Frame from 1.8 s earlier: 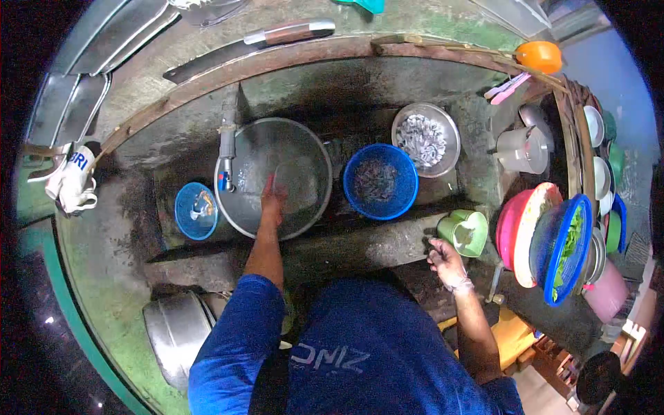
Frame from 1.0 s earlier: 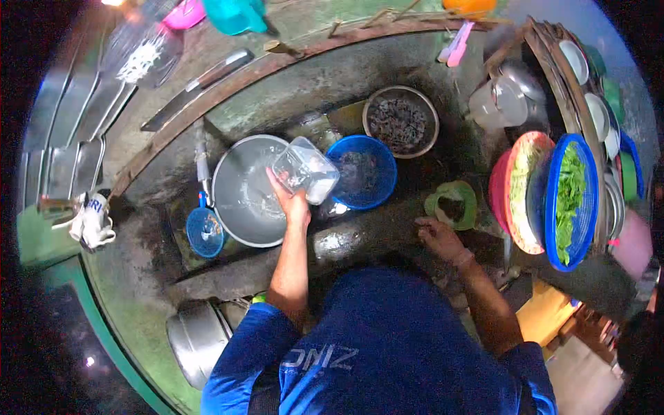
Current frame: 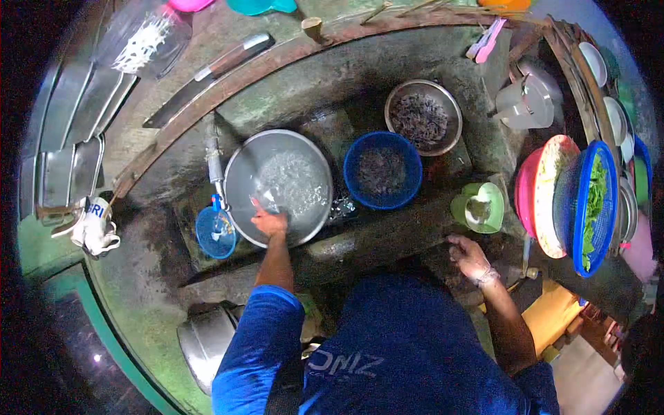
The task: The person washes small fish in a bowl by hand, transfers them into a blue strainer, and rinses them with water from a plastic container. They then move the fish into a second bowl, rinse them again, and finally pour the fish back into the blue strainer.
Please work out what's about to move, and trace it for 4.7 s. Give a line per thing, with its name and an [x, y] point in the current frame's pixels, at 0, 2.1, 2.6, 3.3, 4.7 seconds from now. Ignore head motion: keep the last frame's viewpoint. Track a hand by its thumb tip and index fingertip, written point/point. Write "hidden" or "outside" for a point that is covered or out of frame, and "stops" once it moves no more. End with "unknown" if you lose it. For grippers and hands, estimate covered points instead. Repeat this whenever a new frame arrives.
clear plastic container: [281, 187] [284, 178] [313, 159] [264, 174] [256, 253]
left hand: [283, 207]/[251, 195] [293, 193]/[276, 182] [315, 173]/[281, 154] [285, 182]/[251, 173] [354, 272]/[316, 250]
right hand: [451, 248]/[449, 237] [449, 247]/[448, 236] [436, 243]/[435, 234] [431, 241]/[428, 229] [382, 160]/[385, 156]

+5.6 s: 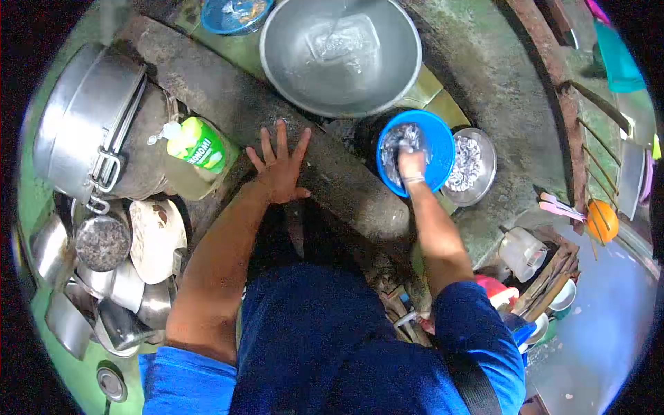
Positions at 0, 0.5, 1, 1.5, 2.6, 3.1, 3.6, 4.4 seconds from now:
right hand: [399, 150]/[405, 150] [388, 162]/[392, 158] [406, 142]/[409, 152] [393, 146]/[397, 138] [388, 145]/[390, 149] [404, 148]/[405, 145] [391, 158]/[393, 152] [394, 139]/[402, 128]

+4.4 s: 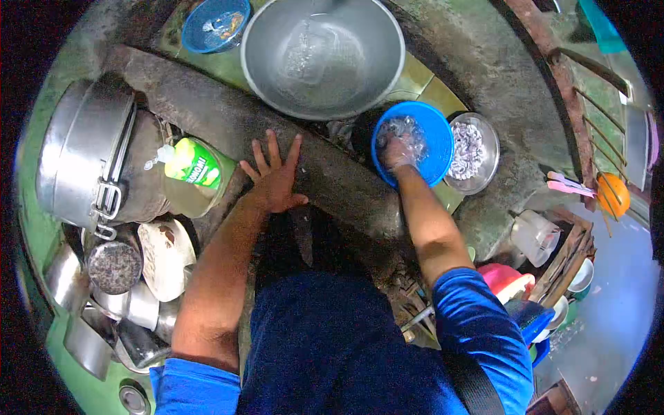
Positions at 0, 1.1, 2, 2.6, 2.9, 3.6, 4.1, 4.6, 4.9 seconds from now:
right hand: [390, 134]/[397, 122] [391, 144]/[388, 141] [389, 148]/[389, 142] [393, 146]/[396, 127] [388, 152]/[393, 148] [381, 135]/[388, 126] [408, 137]/[411, 135] [386, 143]/[390, 143] [402, 134]/[413, 129]

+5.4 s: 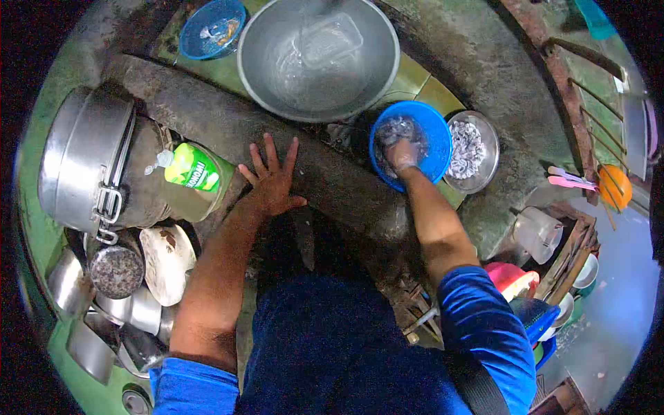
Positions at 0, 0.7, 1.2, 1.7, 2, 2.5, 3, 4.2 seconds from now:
right hand: [391, 140]/[395, 143] [386, 144]/[390, 143] [382, 155]/[388, 143] [394, 141]/[399, 139] [382, 135]/[393, 119] [396, 142]/[403, 139] [388, 128]/[393, 124] [438, 165]/[443, 163]

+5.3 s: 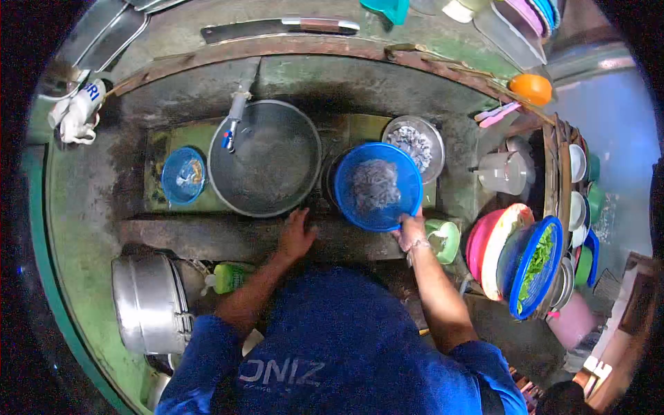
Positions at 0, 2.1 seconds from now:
round blue strainer: [378, 187] [458, 188]
batch of small fish: [376, 184] [451, 181]
sooty metal bowl: [334, 182] [378, 152]
left hand: [314, 227]/[305, 203] [329, 142]/[319, 118]
right hand: [402, 215]/[410, 194] [466, 227]/[475, 211]

